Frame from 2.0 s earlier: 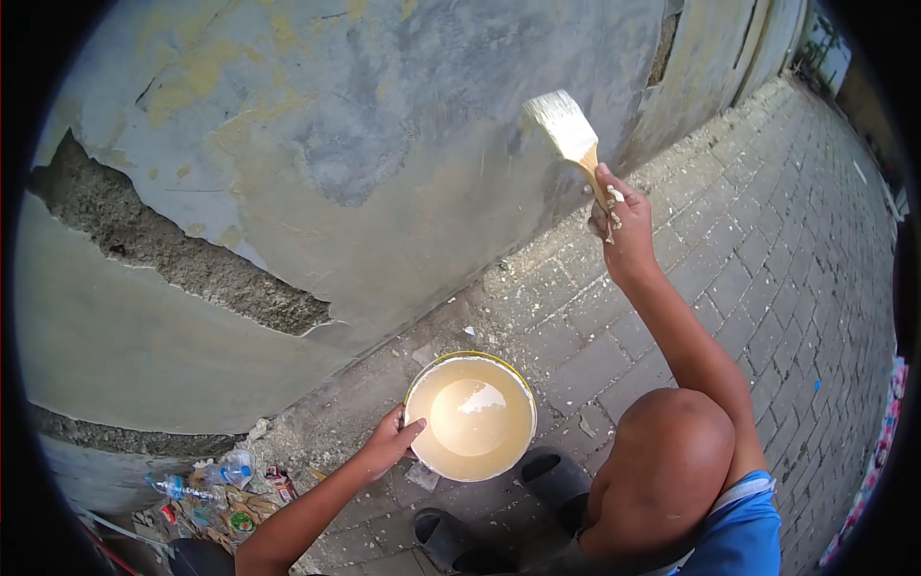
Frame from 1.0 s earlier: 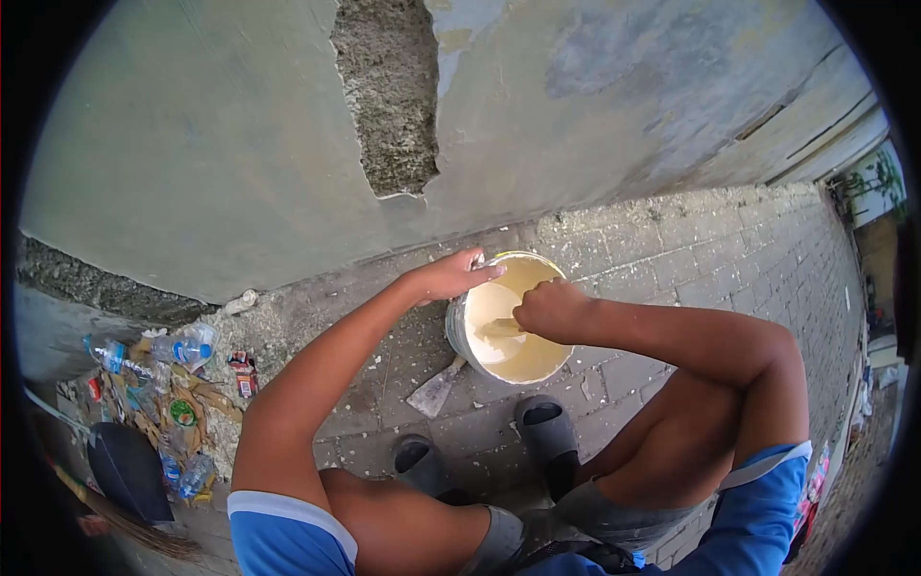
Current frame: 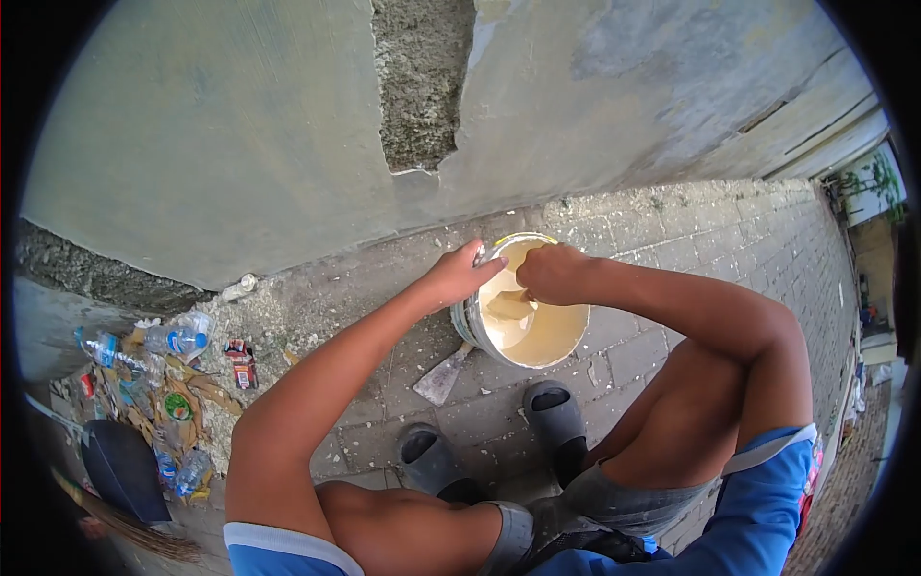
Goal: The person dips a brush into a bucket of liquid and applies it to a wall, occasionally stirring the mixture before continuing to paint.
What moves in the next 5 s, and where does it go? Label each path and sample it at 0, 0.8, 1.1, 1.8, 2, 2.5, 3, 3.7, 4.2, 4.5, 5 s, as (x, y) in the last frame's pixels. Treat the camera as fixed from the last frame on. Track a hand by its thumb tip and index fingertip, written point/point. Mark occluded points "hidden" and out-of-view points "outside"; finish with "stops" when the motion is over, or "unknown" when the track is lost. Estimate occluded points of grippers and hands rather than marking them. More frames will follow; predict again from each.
wide wooden-handled paintbrush: (515, 301) (568, 255) (552, 277) (546, 227) (556, 182) (639, 74) hidden hidden (587, 165) outside (540, 175)
left hand: (504, 262)/(474, 243) (451, 239)/(440, 218) unknown
right hand: (530, 302)/(539, 286) (613, 262)/(599, 266) (574, 292)/(559, 299) (559, 274)/(548, 252) (569, 218)/(553, 207) (659, 106)/(627, 108) unknown

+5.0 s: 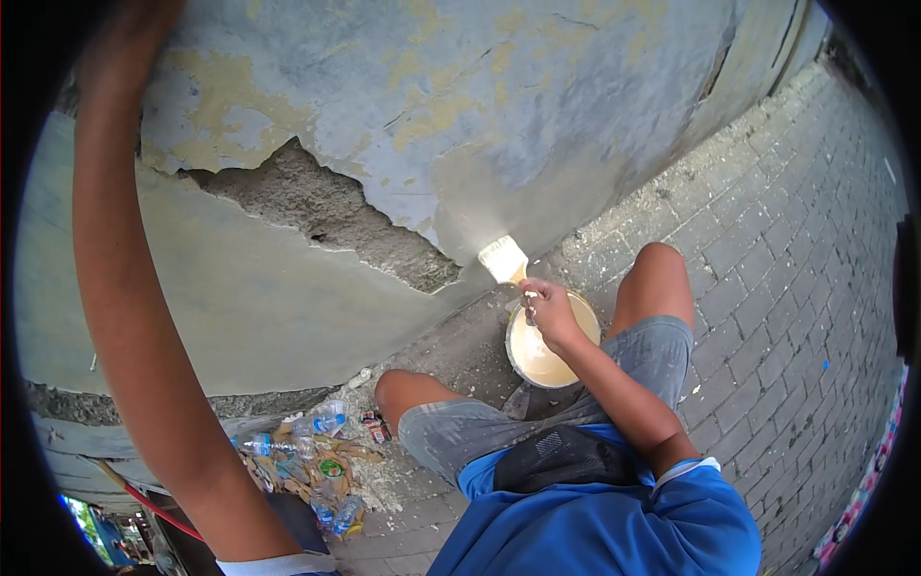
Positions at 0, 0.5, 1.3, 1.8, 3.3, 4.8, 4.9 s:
wide wooden-handled paintbrush: (514, 274) (519, 254) (493, 278) (477, 228) (468, 320) (737, 123) (744, 103)
right hand: (522, 282)/(516, 287) (529, 277)/(514, 276) (503, 299)/(503, 288) (492, 259)/(494, 235) (497, 335)/(476, 352) (737, 130)/(736, 133) (748, 117)/(748, 115)

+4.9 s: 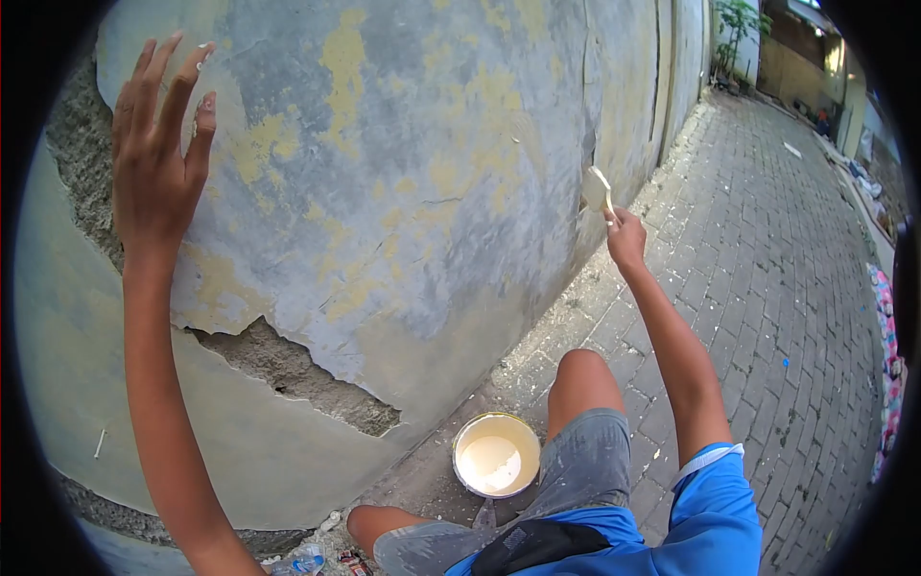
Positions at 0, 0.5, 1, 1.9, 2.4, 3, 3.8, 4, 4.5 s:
wide wooden-handled paintbrush: (604, 202) (528, 175) (553, 206) (550, 170) (559, 282) (542, 207) (555, 264) (545, 245) (549, 264)
right hand: (608, 212)/(610, 210) (548, 216)/(538, 180) (578, 213)/(564, 205) (584, 180)/(563, 169) (582, 284)/(566, 281) (576, 236)/(554, 211) (578, 277)/(561, 267) (571, 257)/(557, 253) (576, 280)/(560, 267)

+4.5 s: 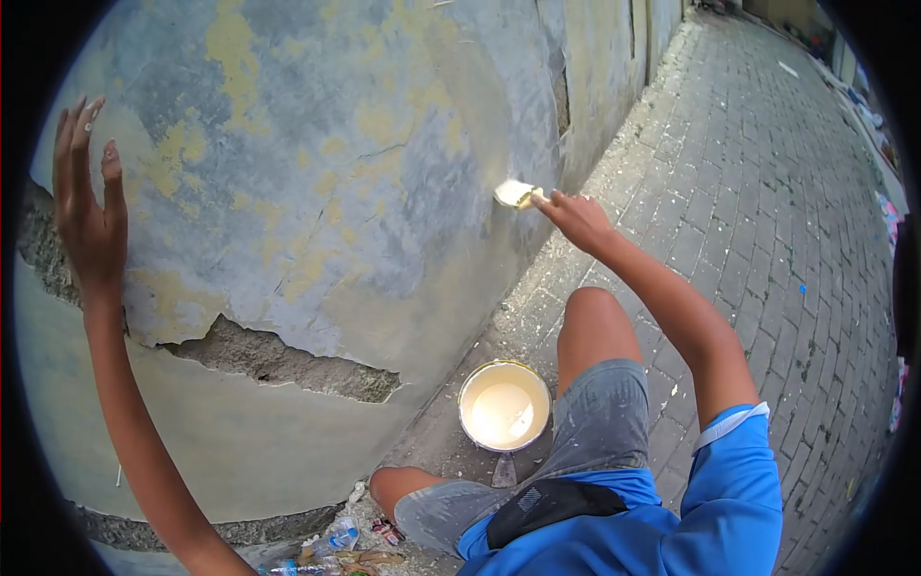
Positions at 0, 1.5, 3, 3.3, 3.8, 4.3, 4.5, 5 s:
wide wooden-handled paintbrush: (527, 197) (496, 413) (372, 245) (464, 356) (391, 241) (442, 319) (420, 261) (470, 345)
left hand: (106, 144)/(104, 99) (111, 152)/(101, 119) unknown
right hand: (559, 211)/(540, 199) (510, 412)/(514, 408) (396, 264)/(388, 265) (475, 359)/(472, 364) (415, 265)/(400, 265) (453, 327)/(450, 332) (442, 284)/(432, 293) (476, 350)/(479, 354)

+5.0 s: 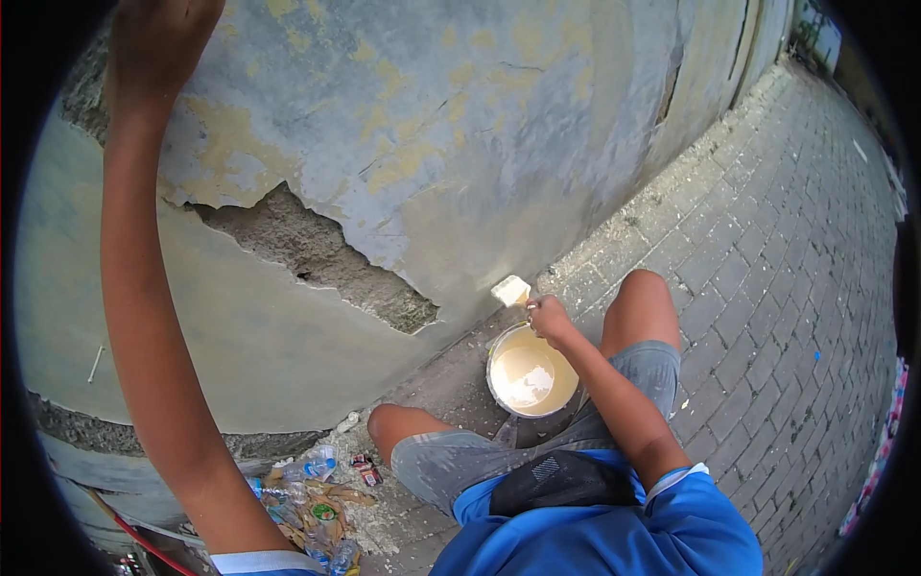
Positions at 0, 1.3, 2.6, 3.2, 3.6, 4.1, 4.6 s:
wide wooden-handled paintbrush: (520, 298) (516, 198) (528, 287) (505, 213) (516, 258) (494, 291) (474, 258)
right hand: (525, 305)/(525, 310) (544, 223)/(524, 234) (535, 301)/(532, 302) (522, 237)/(503, 245) (531, 283)/(518, 283) (505, 309)/(494, 318) (488, 283)/(476, 295)

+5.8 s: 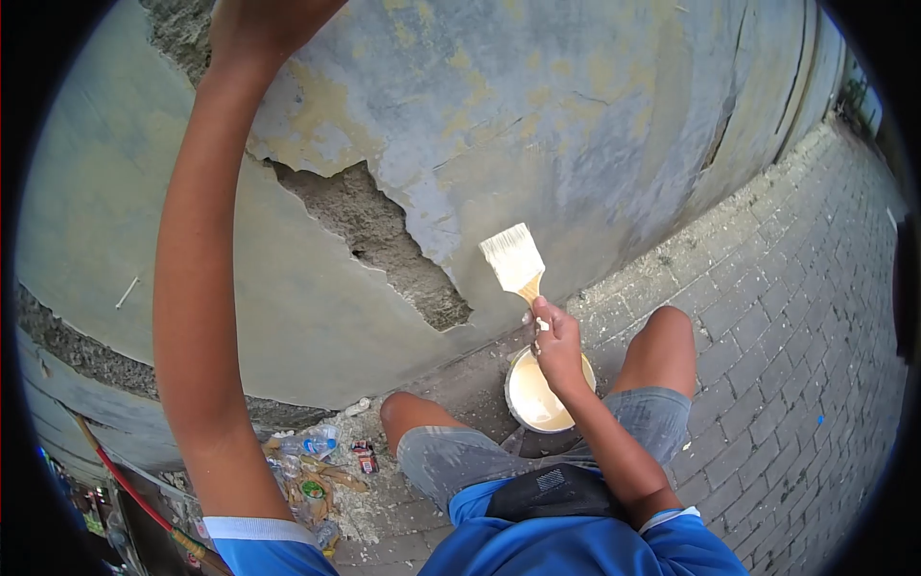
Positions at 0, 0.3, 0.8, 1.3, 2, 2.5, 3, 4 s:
wide wooden-handled paintbrush: (525, 284) (513, 246) (503, 233) (550, 381) (532, 382) (565, 379) (553, 366) (573, 351)
right hand: (534, 297)/(522, 318) (522, 268)/(514, 290) (513, 252)/(509, 282) (565, 381)/(573, 384) (546, 388)/(544, 388) (574, 381)/(577, 381) (564, 369)/(566, 373) (583, 372)/(574, 372)

